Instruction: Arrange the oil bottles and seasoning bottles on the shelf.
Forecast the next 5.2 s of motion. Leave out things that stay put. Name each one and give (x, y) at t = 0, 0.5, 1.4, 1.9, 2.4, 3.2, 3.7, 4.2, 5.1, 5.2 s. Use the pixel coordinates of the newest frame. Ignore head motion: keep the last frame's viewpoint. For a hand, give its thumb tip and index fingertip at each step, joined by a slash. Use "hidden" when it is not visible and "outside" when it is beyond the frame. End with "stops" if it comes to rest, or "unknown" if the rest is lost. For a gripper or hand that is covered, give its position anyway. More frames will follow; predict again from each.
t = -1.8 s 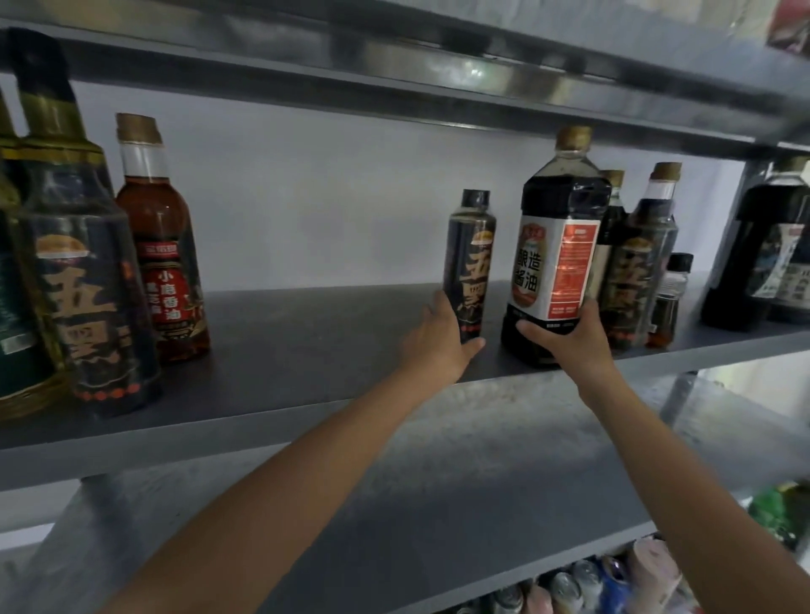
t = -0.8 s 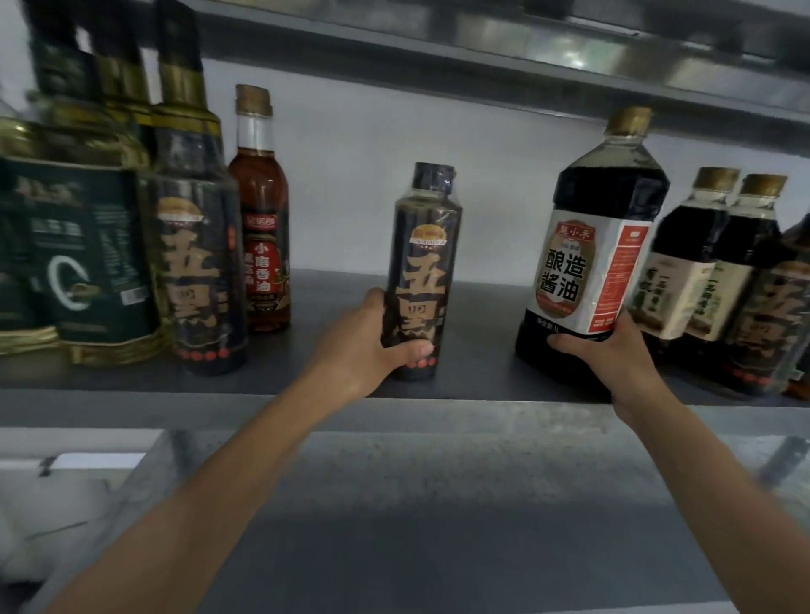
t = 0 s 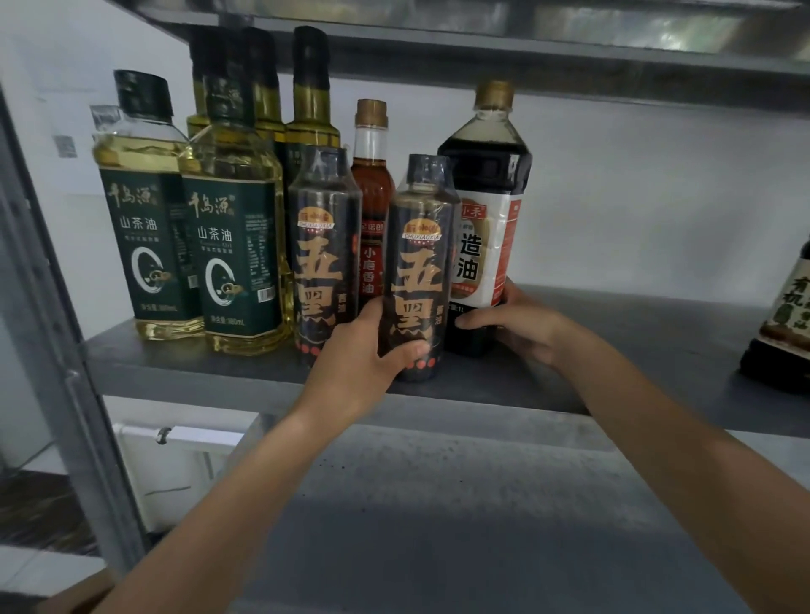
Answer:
dark bottle with gold characters: (419, 268) (415, 267) (416, 266) (416, 266) (417, 263) (403, 266) stops
large soy sauce bottle with red and white label: (482, 222) (480, 222) (529, 232) (523, 231) (482, 220) (439, 209) stops
soy sauce bottle with cream label: (787, 310) (787, 310) (787, 310) (787, 310) (787, 310) (787, 310) (787, 310) outside (528, 259) (519, 259)
left hand: (423, 338)/(403, 298) (416, 336)/(392, 296) (431, 345)/(393, 292) (430, 347)/(387, 287) (424, 348)/(381, 286) (410, 360)/(365, 307) (657, 431)/(578, 406) (678, 437)/(610, 396) (457, 409)/(458, 381) (457, 408)/(458, 381)
right hand: (452, 334)/(454, 281) (461, 337)/(460, 280) (514, 356)/(505, 302) (504, 359)/(496, 311) (462, 327)/(457, 286) (496, 354)/(491, 331) (798, 423)/(789, 399) (771, 348)/outside (496, 355)/(503, 317) (490, 355)/(499, 318)

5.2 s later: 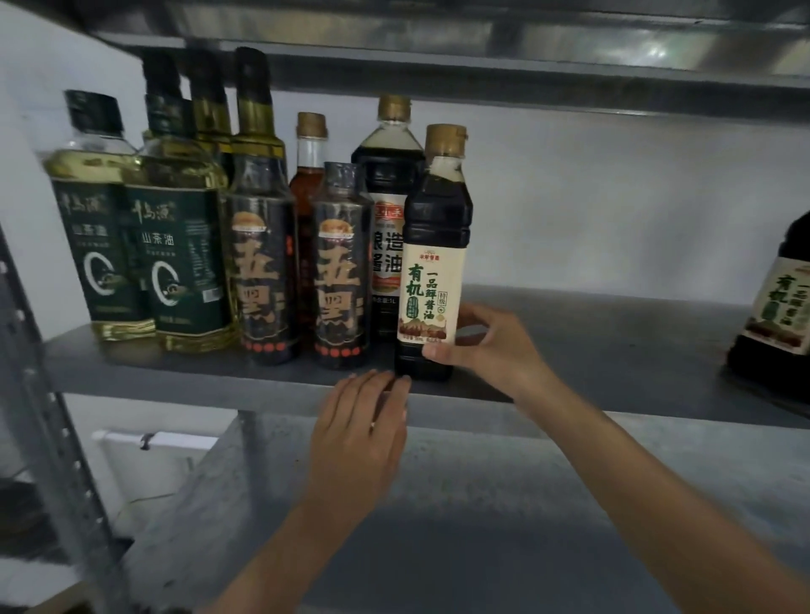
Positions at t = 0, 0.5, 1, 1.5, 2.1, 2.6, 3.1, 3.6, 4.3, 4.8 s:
soy sauce bottle with cream label: (434, 256) (419, 253) stops
soy sauce bottle with cream label: (782, 304) (782, 304) (782, 304) (782, 304) (782, 304) (809, 278) (795, 269) (649, 261) (510, 246) (508, 250)
left hand: (391, 399)/(395, 374) (400, 408)/(402, 372) (433, 422)/(433, 384) (695, 437)/(633, 415) (790, 442)/(723, 361) outside/(728, 357) (721, 429)/(647, 398) (630, 415)/(572, 386) (538, 403)/(494, 370) (458, 412)/(457, 376)
right hand: (421, 348)/(435, 314) (409, 347)/(423, 313) (510, 359)/(507, 344) (750, 344)/(746, 329) outside outside (781, 198)/(795, 133) (643, 174)/(654, 114) (494, 146)/(500, 127) (521, 184)/(508, 189)

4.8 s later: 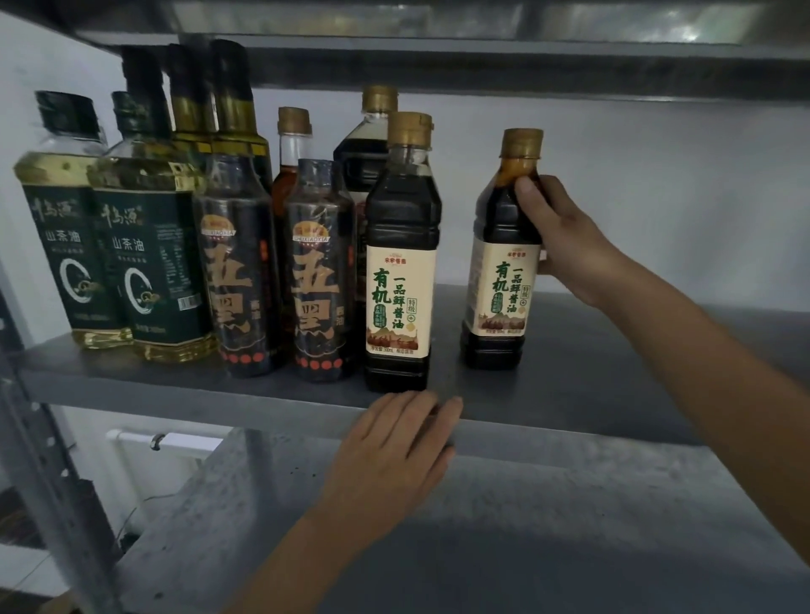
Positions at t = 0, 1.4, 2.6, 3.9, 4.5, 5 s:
soy sauce bottle with cream label: (505, 253) (453, 251) (461, 251) (481, 255) (469, 257) (469, 258)
left hand: (448, 432)/(448, 393) (425, 376)/(355, 326) (424, 362)/(351, 302) (431, 357)/(352, 307) (505, 427)/(486, 400) (702, 453)/(627, 408)
right hand: (519, 180)/(508, 186) (436, 257)/(420, 264) (440, 275)/(444, 246) (478, 331)/(466, 292) (480, 353)/(466, 328) (747, 424)/(737, 423)

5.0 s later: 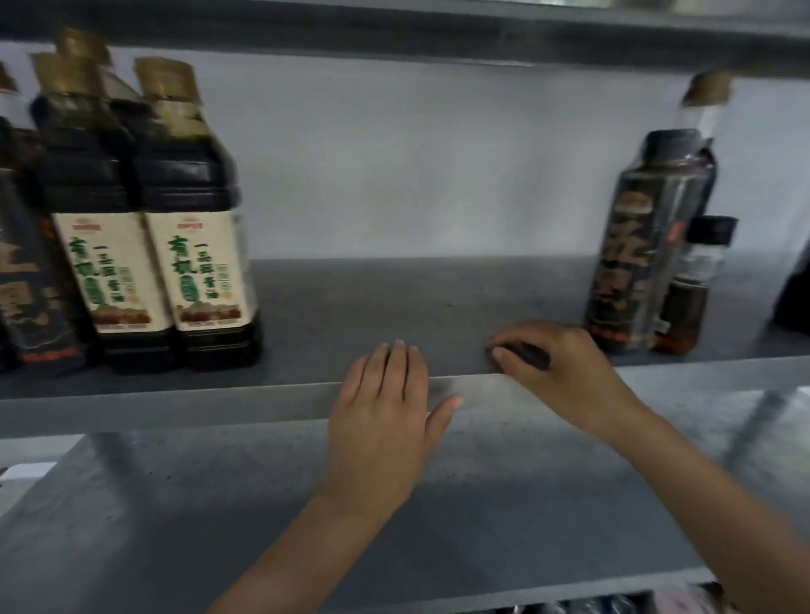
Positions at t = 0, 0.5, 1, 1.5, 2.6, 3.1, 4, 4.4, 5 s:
dark bottle with gold characters: (645, 243) (649, 245) (592, 244) (432, 240) (289, 243) stops
small glass bottle with black cap: (694, 286) (694, 286) (694, 286) (694, 286) (694, 286) (694, 286) (609, 290) (402, 281) (344, 270)
left hand: (448, 383)/(402, 354) (544, 377)/(495, 345) (462, 372)/(415, 347) (354, 392)/(335, 357) (317, 398)/(301, 365) (432, 401)/(401, 361) (517, 396)/(499, 354) (372, 398)/(365, 358) (373, 404)/(369, 358)
right hand: (493, 352)/(486, 352) (602, 317)/(674, 275) (552, 307)/(614, 245) (413, 313)/(445, 253) (276, 330)/(311, 258) (520, 317)/(524, 300) (579, 325)/(592, 294) (392, 328)/(392, 294) (329, 316)/(342, 284)

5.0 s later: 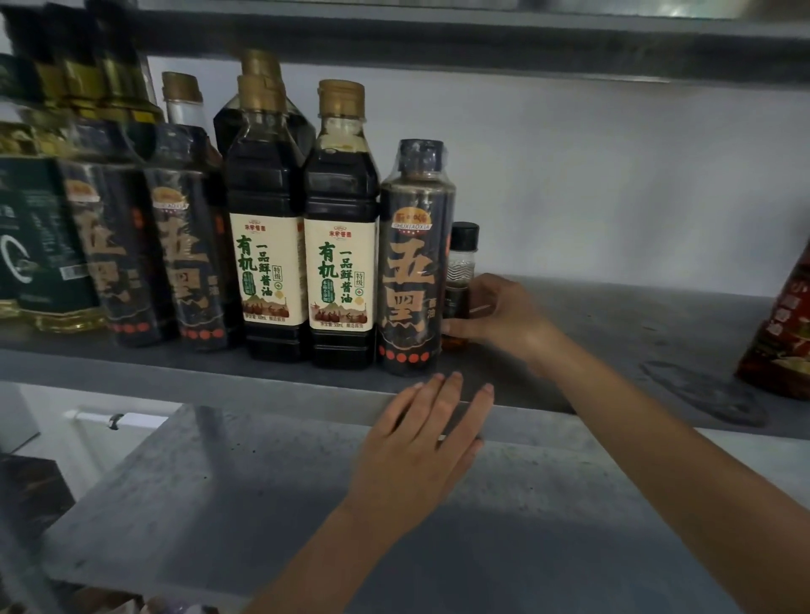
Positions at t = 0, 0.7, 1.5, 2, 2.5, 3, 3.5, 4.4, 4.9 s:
small glass bottle with black cap: (459, 286) (454, 287) (434, 282) (449, 286) (449, 286) (449, 286) (449, 286) hidden hidden
amber sesame oil bottle with red label: (787, 329) (787, 329) (787, 329) (787, 329) (787, 329) outside (645, 243) (488, 227) (466, 224)
left hand: (474, 426)/(476, 378) (458, 416)/(473, 379) (458, 455)/(460, 383) (496, 456)/(506, 385) (645, 468)/(654, 400) (648, 465)/(622, 403) (465, 432)/(442, 381) (439, 431)/(422, 377) (437, 435)/(423, 376)
right hand: (436, 329)/(450, 299) (469, 344)/(457, 308) (445, 333)/(429, 306) (669, 427)/(622, 383) outside (711, 347)/(731, 297) (611, 275)/(600, 221) (471, 248)/(493, 209) (459, 275)/(471, 219)

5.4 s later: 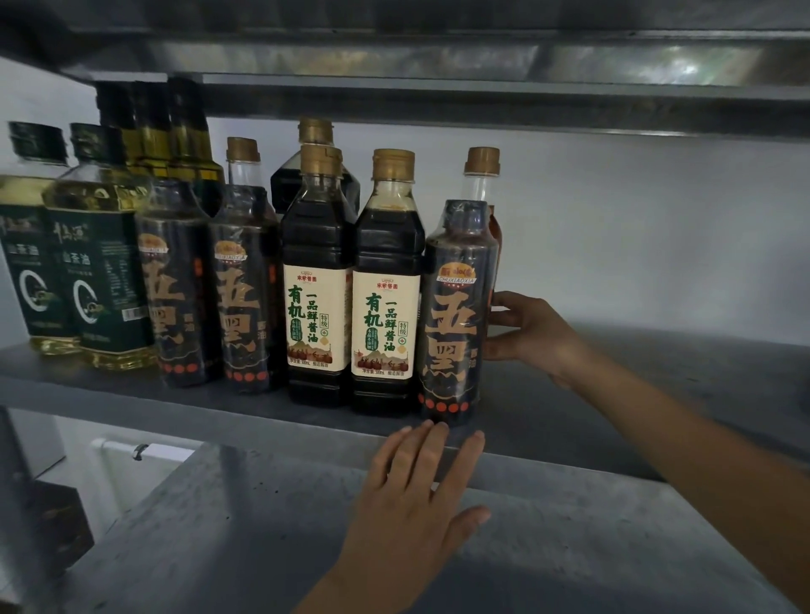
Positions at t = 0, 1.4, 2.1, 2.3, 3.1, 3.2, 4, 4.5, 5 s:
amber sesame oil bottle with red label: (487, 260) (448, 190) (448, 190) (448, 190) (448, 190) (448, 190) (448, 190) (448, 190) hidden
left hand: (484, 494)/(463, 430) (320, 400)/(353, 395) (175, 327)/(255, 359) (85, 310)/(175, 350) (93, 277)/(158, 342) (100, 276)/(165, 341) (38, 270)/(101, 326) (122, 298)/(189, 364) (213, 314)/(286, 375)
right hand: (472, 355)/(467, 306) (495, 417)/(483, 414) (311, 377)/(306, 383) (216, 376)/(213, 370) (151, 311)/(156, 338) (147, 307)/(152, 336) (120, 305)/(118, 327) (148, 321)/(167, 353) (247, 323)/(236, 349)

